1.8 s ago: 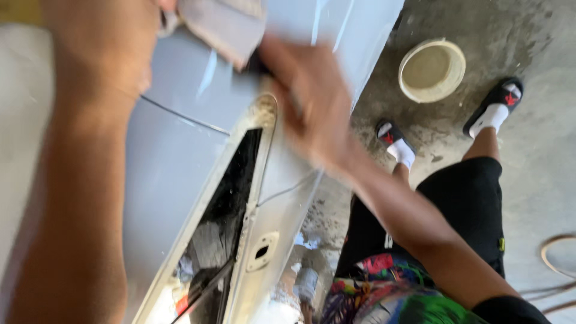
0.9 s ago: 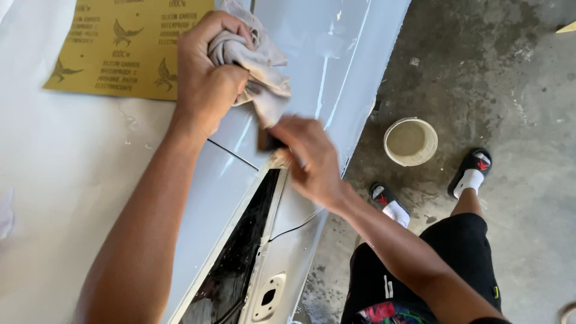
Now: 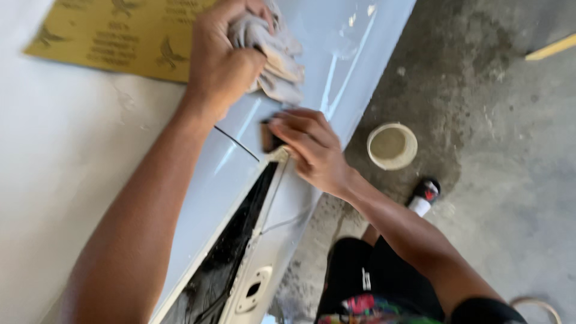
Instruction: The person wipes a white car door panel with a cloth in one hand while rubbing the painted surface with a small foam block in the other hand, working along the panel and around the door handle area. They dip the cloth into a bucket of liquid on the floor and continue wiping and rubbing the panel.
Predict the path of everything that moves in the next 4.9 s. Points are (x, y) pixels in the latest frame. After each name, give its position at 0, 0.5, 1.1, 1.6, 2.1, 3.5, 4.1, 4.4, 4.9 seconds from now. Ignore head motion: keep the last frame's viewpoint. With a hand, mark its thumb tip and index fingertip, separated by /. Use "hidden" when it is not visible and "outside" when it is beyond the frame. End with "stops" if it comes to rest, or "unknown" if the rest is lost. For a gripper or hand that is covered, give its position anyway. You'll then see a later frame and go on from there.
crumpled light grey cloth: (268, 51) (270, 55) (271, 55) (281, 68) hidden (262, 60) (197, 125) (209, 102) (190, 100)
small dark foam sanding block: (273, 135) (311, 105) (308, 96) (307, 102) (306, 106) (281, 127) (289, 108) (295, 100) (254, 153)
left hand: (254, 59)/(266, 33) (255, 57)/(268, 32) (256, 58)/(265, 36) (259, 61)/(256, 61) unknown
right hand: (292, 138)/(288, 118) (305, 128)/(291, 113) (307, 116)/(294, 101) (310, 122)/(293, 108) (313, 121)/(296, 108) (303, 127)/(287, 113) (294, 133)/(279, 116) (296, 126)/(283, 109) (290, 129)/(270, 119)

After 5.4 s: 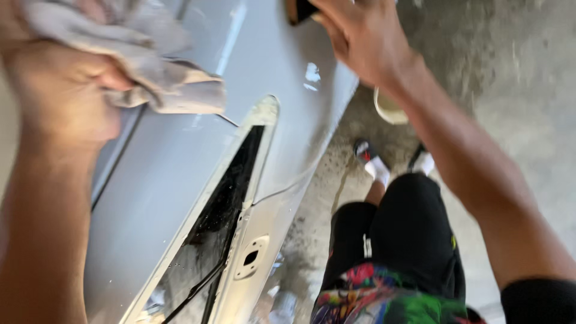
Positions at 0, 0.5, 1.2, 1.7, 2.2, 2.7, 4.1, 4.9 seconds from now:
crumpled light grey cloth: (131, 56) (154, 60) (173, 50) (132, 50) (141, 48) (125, 45) (181, 61) (220, 69)
small dark foam sanding block: (301, 9) (249, 70) (285, 12) (225, 30) (273, 25) (325, 37) (321, 3) (281, 171)
left hand: (121, 77)/(88, 29) (113, 57)/(107, 51) (119, 45)/(111, 48) (79, 34)/(83, 63) (123, 73)/(108, 22) (106, 74)/(97, 37) (178, 76)/(186, 60) (235, 81)/(223, 70)
right hand: (284, 63)/(270, 32) (260, 99)/(245, 80) (272, 41)/(252, 39) (282, 13)/(265, 6) (288, 48)/(267, 19) (305, 69)/(297, 38) (330, 66)/(324, 30) (294, 151)/(288, 130)

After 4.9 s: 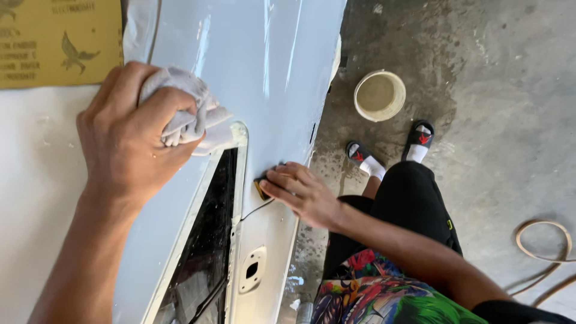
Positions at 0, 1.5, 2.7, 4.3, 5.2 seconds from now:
crumpled light grey cloth: (185, 110) (197, 108) (223, 150) (237, 163) (185, 134)
small dark foam sanding block: (265, 187) (262, 161) (317, 24) (309, 22) outside
left hand: (202, 117)/(186, 111) (215, 127)/(203, 104) (218, 170)/(229, 146) (234, 185)/(246, 166) (204, 128)/(175, 122)
right hand: (273, 167)/(266, 149) (278, 152)/(270, 140) (307, 53)/(318, 33) (321, 7)/(325, 25) (315, 2)/(322, 27)

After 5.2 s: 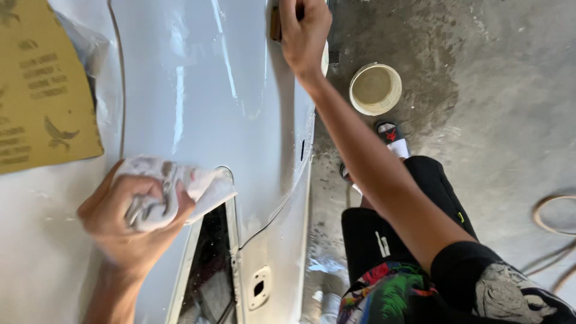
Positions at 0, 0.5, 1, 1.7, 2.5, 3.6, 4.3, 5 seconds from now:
crumpled light grey cloth: (171, 191) (151, 145) (165, 148) (178, 152) (176, 159) (171, 165) (191, 181) (174, 164)
small dark foam sanding block: (277, 23) (272, 11) (280, 52) (274, 178) (276, 195) hidden (272, 192) (288, 70)
left hand: (189, 180)/(160, 184) (145, 125)/(120, 138) (178, 136)/(145, 138) (197, 152)/(175, 146) (202, 167)/(180, 160) (201, 170)/(178, 160) (218, 182)/(189, 178) (191, 168)/(168, 163)
right hand: (288, 26)/(298, 48) (278, 12)/(285, 37) (285, 27)/(294, 46) (277, 145)/(281, 154) (280, 171)/(283, 172) (289, 127)/(295, 137) (278, 160)/(285, 169) (290, 95)/(290, 107)

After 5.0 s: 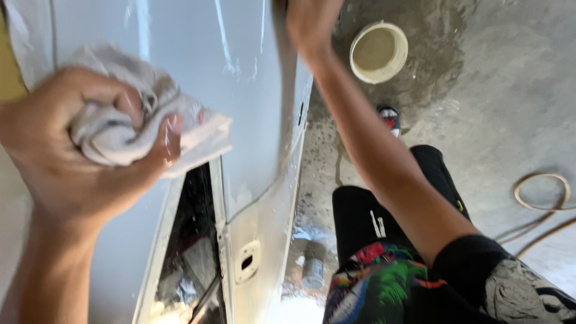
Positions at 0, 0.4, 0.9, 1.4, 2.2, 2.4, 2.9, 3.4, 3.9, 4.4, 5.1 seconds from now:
crumpled light grey cloth: (142, 117) (143, 121) (149, 122) (150, 122) (137, 137) (135, 134) (149, 113) (152, 108) (158, 104) (164, 127) (141, 140)
small dark foam sanding block: (288, 11) (268, 64) outside outside (261, 128) outside outside (274, 20) (261, 76) (245, 130) (262, 37)
left hand: (166, 124)/(135, 116) (167, 130)/(140, 122) (170, 124)/(134, 119) (172, 128)/(142, 121) (147, 129)/(118, 125) (143, 122)/(115, 123) (174, 120)/(143, 106) (179, 121)/(150, 110) (190, 112)/(158, 102) (192, 136)/(164, 124) (160, 141)/(140, 139)
right hand: (290, 44)/(288, 60) (277, 45)/(279, 62) (278, 11)/(277, 32) outside (269, 85)/(270, 94) outside/(285, 12) (288, 10)/(285, 26) (282, 54)/(283, 61) (266, 96)/(269, 110) (248, 67)/(255, 79) (267, 53)/(270, 69)

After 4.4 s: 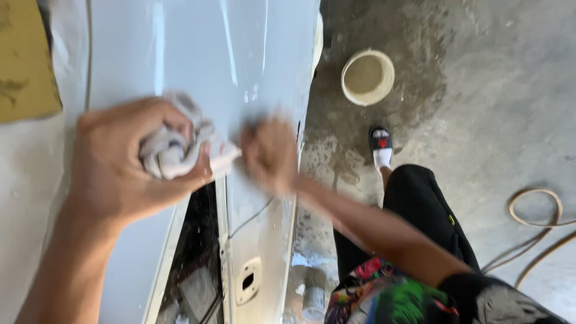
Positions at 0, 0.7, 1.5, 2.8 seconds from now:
crumpled light grey cloth: (182, 144) (159, 157) (182, 150) (167, 155)
small dark foam sanding block: (249, 148) (264, 66) (260, 182) (280, 153)
left hand: (205, 152)/(183, 142) (177, 158)/(159, 156) (200, 164)/(180, 147) (193, 167)/(173, 158)
right hand: (252, 92)/(258, 103) (269, 79)/(271, 94) (253, 160)/(265, 170) (287, 123)/(291, 136)

